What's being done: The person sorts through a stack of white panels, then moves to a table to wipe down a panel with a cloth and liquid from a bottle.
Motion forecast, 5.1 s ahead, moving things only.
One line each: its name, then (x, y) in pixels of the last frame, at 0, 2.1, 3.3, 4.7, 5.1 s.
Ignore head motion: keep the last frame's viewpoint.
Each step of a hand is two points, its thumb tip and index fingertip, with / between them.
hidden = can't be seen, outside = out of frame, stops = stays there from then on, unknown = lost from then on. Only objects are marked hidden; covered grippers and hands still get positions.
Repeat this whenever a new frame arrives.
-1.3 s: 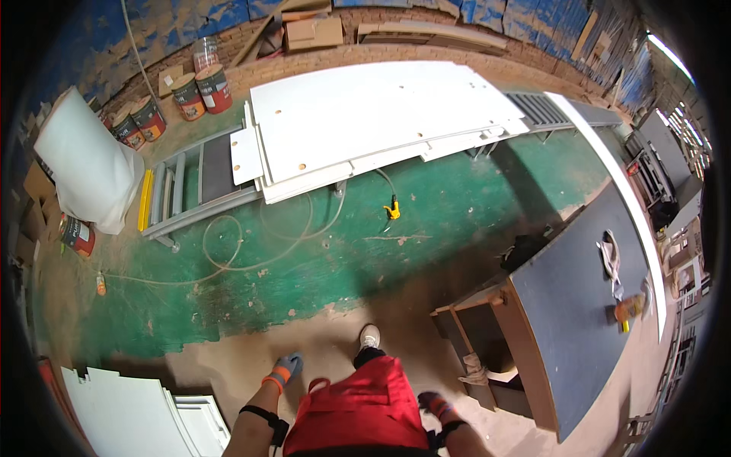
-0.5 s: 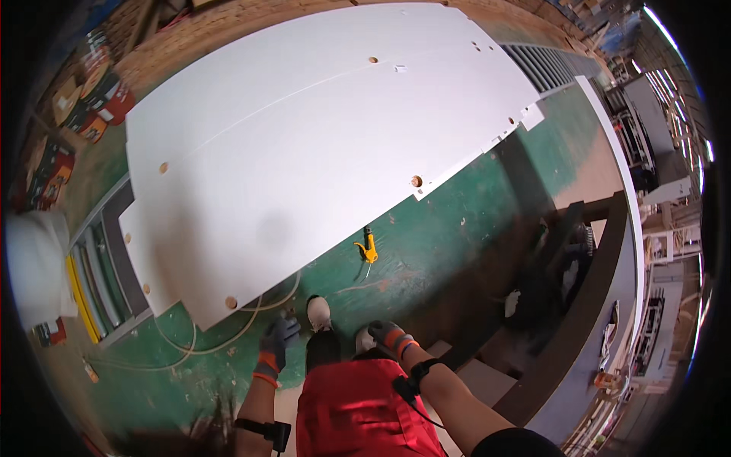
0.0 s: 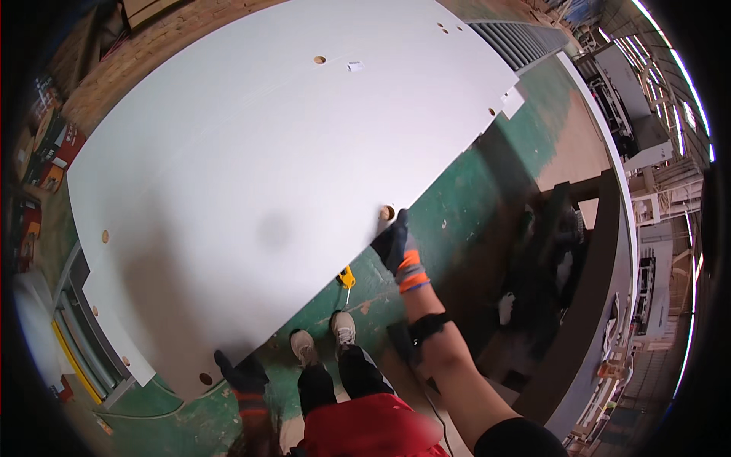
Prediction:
white panel with round holes and barcode label: (320, 177) (343, 175) outside (518, 423) (501, 418)
left hand: (217, 353)/(225, 338) (92, 279)/(78, 266) (570, 399)/(575, 383) (593, 327)/(597, 317) (561, 423)/(572, 409)
right hand: (395, 214)/(378, 224) (429, 287)/(399, 272) outside outside outside

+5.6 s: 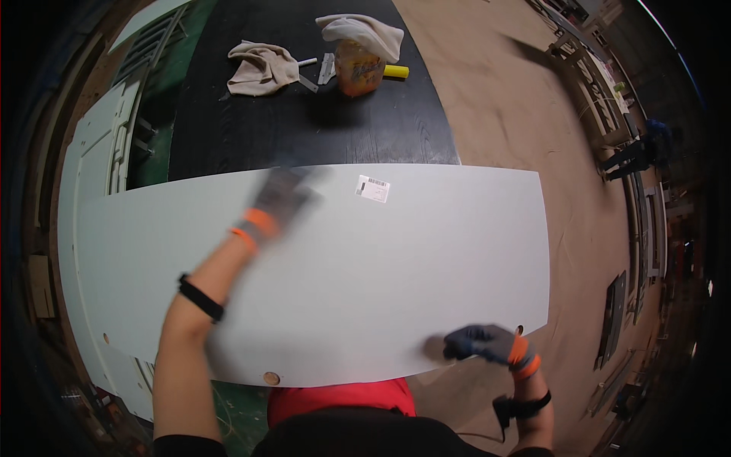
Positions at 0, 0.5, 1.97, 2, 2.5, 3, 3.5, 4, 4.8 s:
folded whitish cloth: (363, 33) (363, 33) (433, 142) (430, 146) (438, 117) (440, 143) (497, 228) (513, 265) (591, 340)
crumpled beige rag: (262, 69) (262, 69) (262, 69) (262, 69) (262, 69) (262, 69) (259, 59) (246, 200) (551, 341)
plastic bottle with yellow label: (359, 70) (359, 70) (374, 103) (375, 101) (368, 102) (353, 76) stops
left hand: (305, 197)/(317, 176) (215, 143)/(189, 121) (357, 116)/(386, 96) (356, 115)/(384, 93) (361, 120)/(359, 84) (358, 90)/(346, 64) (248, 55)/(244, 51) (233, 230)/(201, 197) (538, 353)/(549, 352)
right hand: (464, 342)/(450, 338) (351, 46)/outside (471, 139)/(442, 120) (471, 141)/(441, 121) (474, 117)/(444, 96) (479, 138)/(449, 112) (537, 230)/(516, 197) (552, 269)/(534, 232) (612, 348)/(610, 321)

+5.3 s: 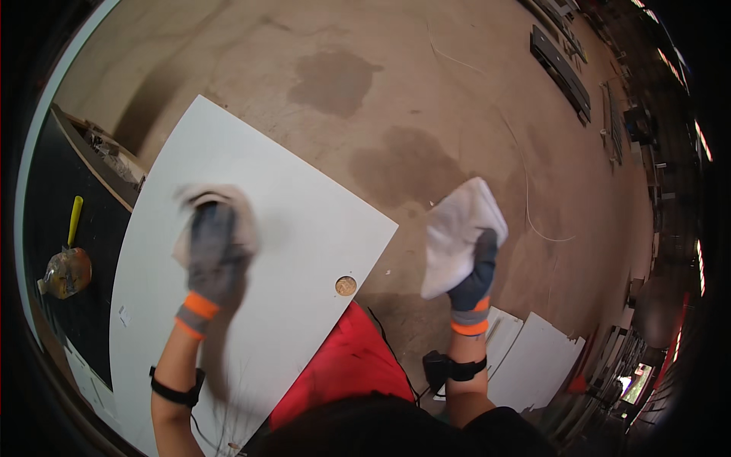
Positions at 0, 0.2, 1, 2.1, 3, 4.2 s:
folded whitish cloth: (459, 232) (446, 226) (190, 104) (166, 195) (214, 105) (147, 254)
crumpled beige rag: (217, 223) (324, 169) (126, 243) (124, 244) (101, 333) (101, 333)
left hand: (237, 252)/(226, 212) (332, 209)/(340, 168) (142, 256)/(124, 246) (143, 256)/(125, 246) (90, 255)/(83, 250) (91, 207)/(90, 219)
right hand: (497, 237)/(472, 216) (471, 230)/(451, 209) (191, 117)/(192, 84) (159, 220)/(162, 179) (215, 125)/(225, 86) (150, 277)/(138, 243)

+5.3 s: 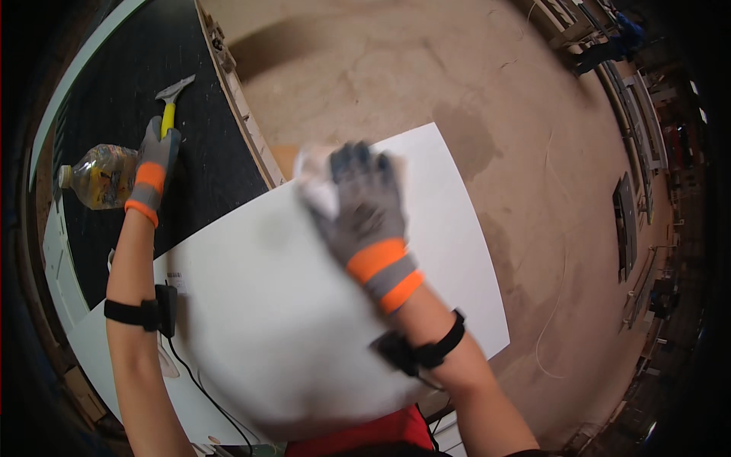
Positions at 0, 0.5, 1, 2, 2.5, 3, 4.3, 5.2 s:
white panel with round holes and barcode label: (280, 314) (280, 314) (280, 314) (280, 314) (280, 314) (280, 314) (183, 349) (164, 355)
folded whitish cloth: (337, 183) (346, 216) (302, 189) (123, 319) (149, 274) (99, 306) (113, 299) (89, 322)
crumpled beige rag: (163, 354) (163, 354) (118, 323) (110, 347) (115, 339) (75, 343) (94, 358) (137, 415)
yellow-handled scraper: (169, 112) (177, 99) (174, 107) stops
left hand: (171, 129)/(160, 115) (186, 113)/(167, 92) (165, 302)/(137, 274) (124, 348)/(106, 335) (157, 327)/(149, 307) (87, 346)/(80, 340) (95, 358)/(98, 351) (139, 421)/(128, 407)
right hand: (317, 199)/(341, 153) (338, 241)/(358, 195) (281, 208)/(306, 163) (128, 344)/(115, 315) (157, 291)/(146, 256) (102, 318)/(96, 295) (116, 305)/(113, 299) (90, 326)/(90, 310)

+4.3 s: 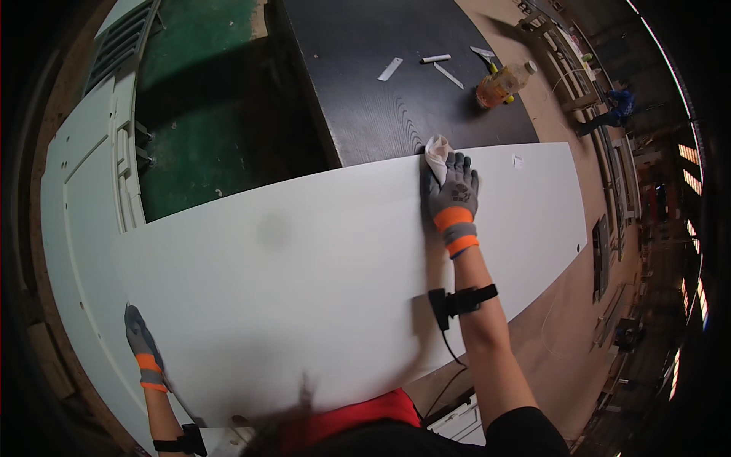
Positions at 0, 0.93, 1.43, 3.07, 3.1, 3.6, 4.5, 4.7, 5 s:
white panel with round holes and barcode label: (365, 274) (333, 285) (338, 246) (348, 275) (350, 270) (395, 246) (373, 258) stops
folded whitish cloth: (440, 158) (341, 182) (176, 406) (304, 178) (344, 170) (188, 265) (168, 269) (168, 321) (441, 308)
crumpled beige rag: (129, 311) (192, 412) (191, 382) (106, 243) (107, 237) (102, 229) (162, 182) (226, 141) (290, 200)
left hand: (130, 312)/(130, 304) (214, 421)/(190, 400) (212, 424)/(211, 412) (112, 268)/(101, 256) (112, 262)/(101, 250) (108, 260)/(97, 243) (148, 175)/(153, 166) (230, 137)/(248, 121) (320, 217)/(337, 187)
right hand: (432, 167)/(451, 156) (319, 195)/(337, 170) (189, 400)/(157, 384) (290, 185)/(306, 177) (331, 169)/(346, 167) (188, 297)/(179, 255) (166, 305)/(165, 260) (153, 337)/(149, 306) (433, 303)/(441, 295)

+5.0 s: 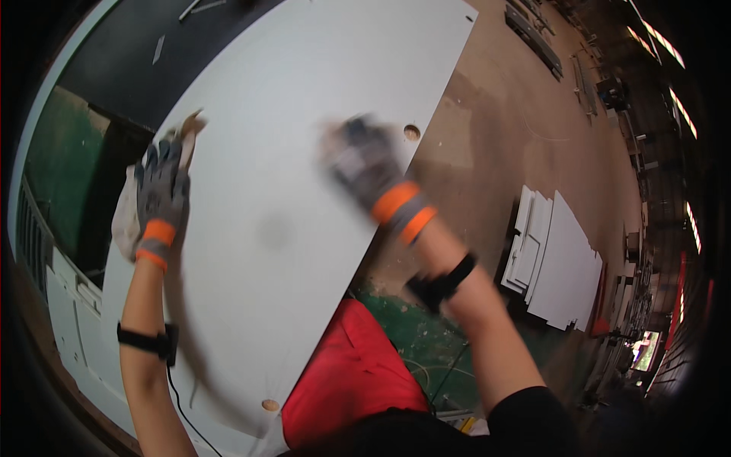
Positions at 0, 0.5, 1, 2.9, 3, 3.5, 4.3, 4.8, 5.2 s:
folded whitish cloth: (348, 149) (294, 322) (331, 266) (256, 395) (267, 331) (283, 353) (394, 115) (472, 16) (373, 122)
crumpled beige rag: (154, 183) (168, 147) (170, 173) (144, 281) (137, 287) (226, 261) (292, 112) (348, 1) outside
left hand: (177, 171)/(170, 140) (192, 132)/(192, 106) (207, 159)/(208, 129) (158, 281)/(145, 255) (152, 291)/(138, 265) (258, 292)/(256, 256) (329, 143)/(330, 113) (364, 12)/outside outside
right hand: (336, 150)/(335, 136) (297, 344)/(282, 317) (317, 294)/(323, 260) (269, 407)/(243, 385) (264, 344)/(260, 309) (293, 377)/(265, 356) (401, 127)/(393, 96) (466, 21)/(474, 13) (368, 114)/(347, 109)

